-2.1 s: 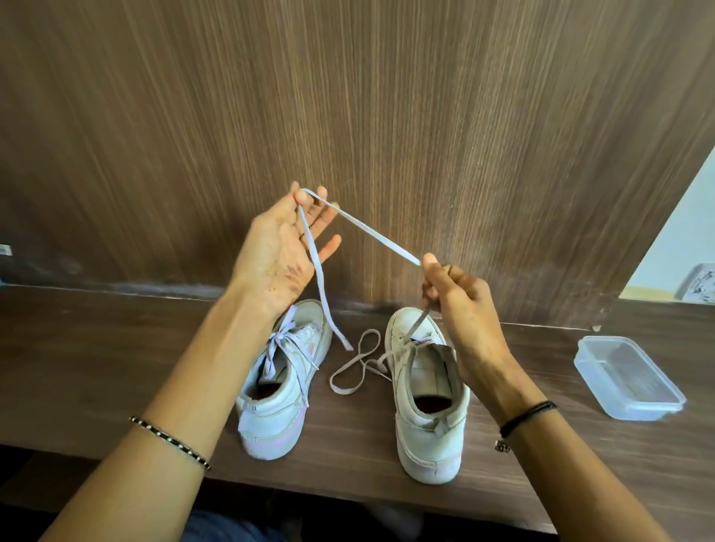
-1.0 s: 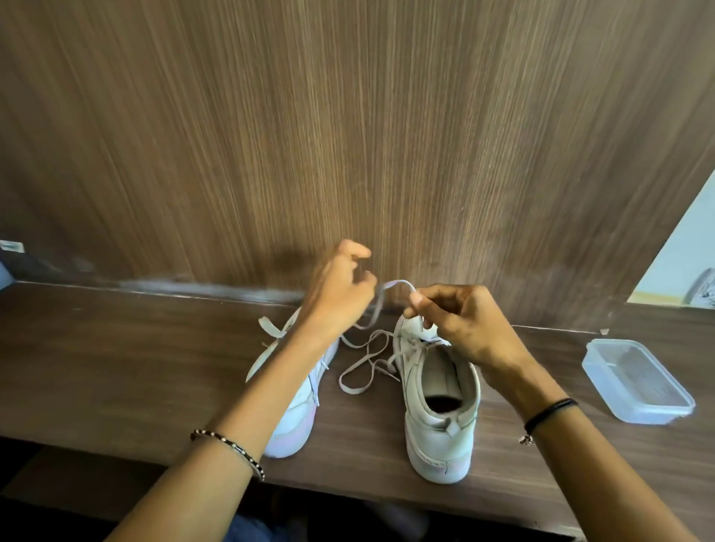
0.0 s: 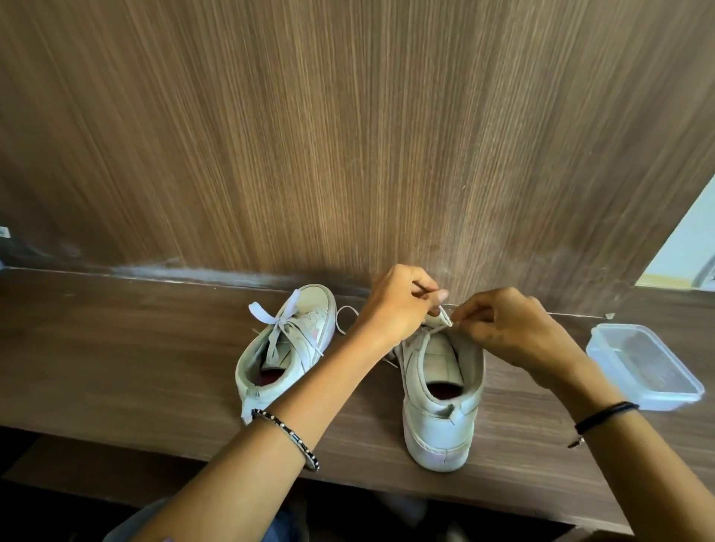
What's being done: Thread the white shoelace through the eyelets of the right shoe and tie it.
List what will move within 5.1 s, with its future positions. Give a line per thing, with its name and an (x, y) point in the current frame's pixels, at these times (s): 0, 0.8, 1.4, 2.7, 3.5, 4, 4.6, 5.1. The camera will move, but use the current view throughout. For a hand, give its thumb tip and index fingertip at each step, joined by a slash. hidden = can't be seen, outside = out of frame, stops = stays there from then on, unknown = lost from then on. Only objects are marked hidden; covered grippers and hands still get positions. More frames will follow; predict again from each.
white shoelace: (442, 315) (442, 314) (442, 319) (439, 314) (358, 342) (352, 345) (357, 344) (444, 319)
left hand: (442, 290)/(436, 296) (440, 318)/(439, 300) (438, 327)/(439, 318) (444, 326)/(440, 325) (441, 331)/(439, 322) (443, 330)/(445, 324) (432, 325)/(444, 301) (436, 323)/(443, 304)
right hand: (461, 326)/(452, 321) (457, 326)/(454, 317) (443, 325)/(442, 325) (462, 342)/(461, 352) (457, 337)/(462, 353) (464, 340)/(464, 354) (442, 323)/(447, 351) (452, 336)/(451, 338)

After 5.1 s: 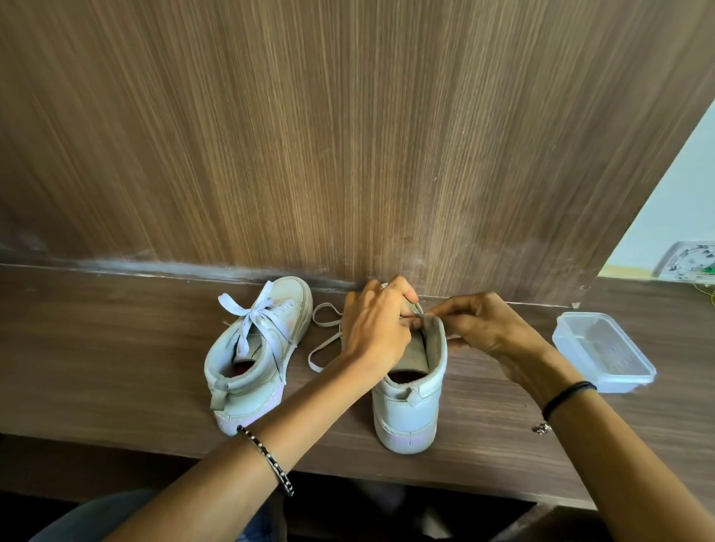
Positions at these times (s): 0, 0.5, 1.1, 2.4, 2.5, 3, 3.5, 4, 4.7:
white shoelace: (416, 308) (449, 298) (449, 299) (438, 320) (432, 322) (413, 321) stops
left hand: (409, 313)/(415, 294) (387, 329)/(372, 301) (387, 332)/(366, 292) (411, 321)/(395, 315) (395, 294)/(398, 314) (396, 316)/(393, 318) (391, 311)/(399, 307) (387, 318)/(390, 314) (394, 314)/(394, 316)
right hand: (423, 325)/(420, 327) (489, 270)/(490, 263) (491, 244)/(487, 254) (461, 298)/(461, 324) (454, 312)/(452, 326) (434, 326)/(423, 318) (435, 320)/(427, 325) (435, 327)/(424, 320) (436, 320)/(431, 325)

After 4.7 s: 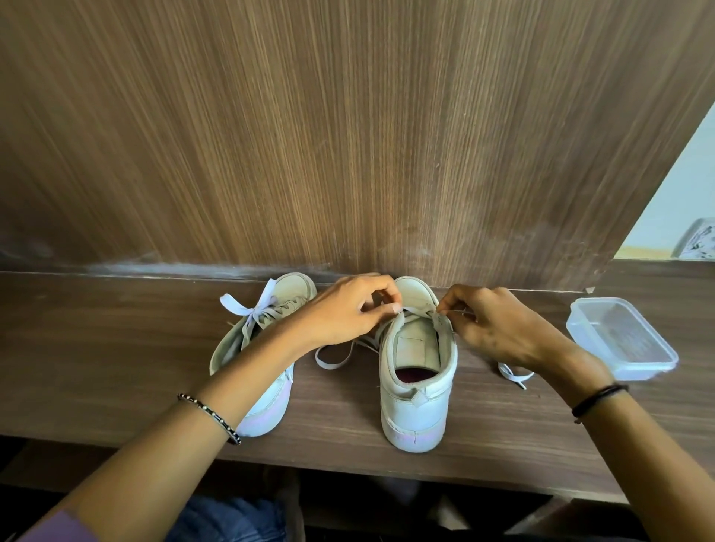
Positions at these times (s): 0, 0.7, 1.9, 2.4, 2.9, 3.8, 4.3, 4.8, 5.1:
white shoelace: (416, 313) (420, 313) (431, 316) (435, 319) (423, 316) (415, 314) (418, 315) (442, 303) (442, 249)
left hand: (400, 307)/(400, 309) (414, 301)/(414, 310) (417, 319)/(427, 315) (421, 318)/(404, 320) (406, 292)/(405, 303) (396, 306)/(384, 319) (386, 306)/(382, 315) (413, 273)/(425, 276) (451, 217)/(450, 263)
right hand: (443, 312)/(439, 317) (441, 321)/(432, 316) (442, 321)/(435, 314) (437, 311)/(448, 332) (452, 323)/(440, 319) (445, 316)/(446, 330) (458, 326)/(453, 338) (443, 262)/(468, 297) (464, 223)/(478, 270)

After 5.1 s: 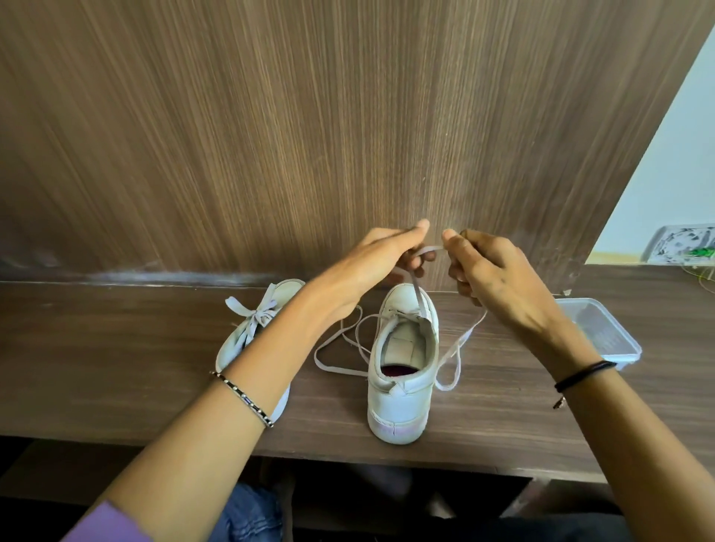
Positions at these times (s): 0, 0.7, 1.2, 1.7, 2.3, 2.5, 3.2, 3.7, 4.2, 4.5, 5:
white shoelace: (427, 253) (434, 249) (401, 256) (408, 294) (387, 304) (386, 308) (387, 317) (384, 317) (383, 310) (379, 312) (333, 296)
left hand: (434, 224)/(435, 265) (428, 229)/(417, 258) (354, 244)/(356, 268) (402, 296)/(372, 310) (390, 315)/(364, 333) (377, 320)/(376, 330) (368, 315)/(369, 320) (369, 313)/(369, 320) (381, 308)/(381, 322) (369, 324)/(378, 321) (299, 220)/(309, 226)
right hand: (446, 230)/(459, 271) (450, 233)/(471, 267) (500, 227)/(491, 233) (427, 272)/(421, 258) (390, 310)/(395, 303) (387, 315)/(392, 323) (398, 316)/(401, 321) (387, 317)/(398, 319) (387, 319)/(400, 322) (389, 329)/(396, 312) (417, 341)/(432, 326)

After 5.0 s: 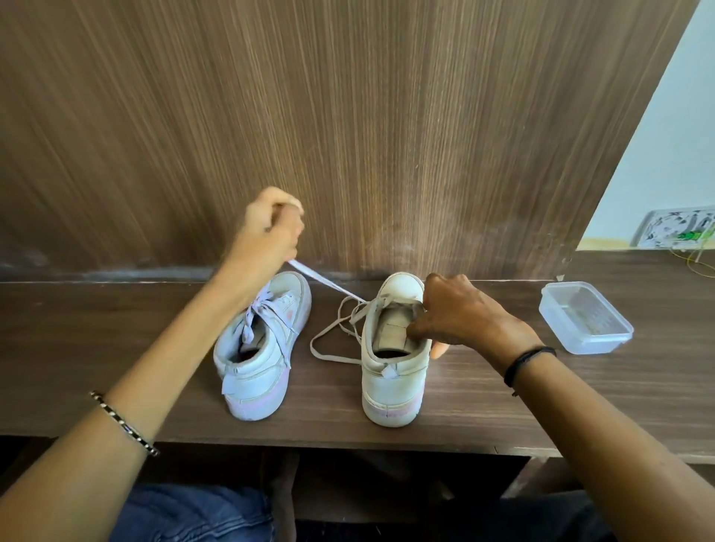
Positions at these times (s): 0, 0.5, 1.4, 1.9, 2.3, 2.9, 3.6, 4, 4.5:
white shoelace: (330, 284) (350, 268) (343, 287) (361, 302) (350, 334) (347, 354) (347, 351) (344, 349) (349, 335)
left hand: (293, 208)/(303, 214) (337, 213)/(333, 228) (347, 228)/(342, 245) (363, 301)/(377, 291) (356, 304)/(358, 311) (373, 298)/(366, 319) (377, 300)/(368, 322) (380, 307)/(373, 321) (366, 303)/(362, 313)
right hand: (414, 327)/(428, 311) (412, 330)/(429, 318) (411, 329)/(427, 318) (406, 311)/(393, 296) (385, 307)/(382, 304) (399, 304)/(387, 313) (393, 310)/(401, 325) (423, 283)/(410, 288) (405, 329)/(413, 303)

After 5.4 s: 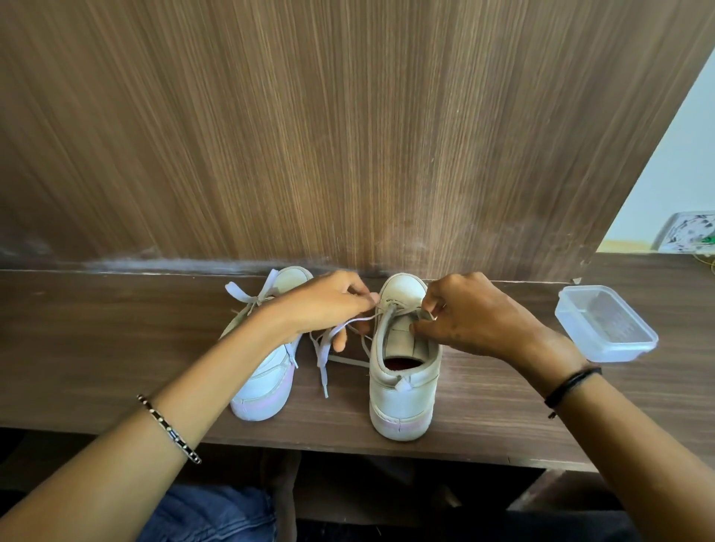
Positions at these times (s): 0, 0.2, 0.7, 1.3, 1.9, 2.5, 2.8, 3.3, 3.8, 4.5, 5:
white shoelace: (349, 324) (354, 328) (356, 334) (358, 325) (377, 199) (372, 234) (356, 246) (358, 256) (351, 334) (412, 290) (318, 333)
left hand: (380, 296)/(371, 308) (384, 307)/(361, 323) (384, 308)/(379, 314) (382, 278)/(375, 300) (355, 183)/(350, 207) (366, 228)/(361, 257) (344, 248)/(349, 266) (342, 227)/(350, 231) (401, 250)/(400, 269) (412, 308)/(419, 303) (411, 309)/(417, 304)
right hand: (412, 322)/(424, 313) (411, 321)/(422, 311) (412, 322)/(422, 313) (410, 327)/(421, 312) (467, 213)/(448, 227) (416, 223)/(406, 229) (389, 247)/(392, 213) (352, 273)/(369, 249) (396, 278)/(398, 270) (441, 316)/(436, 308) (440, 318)/(435, 301)

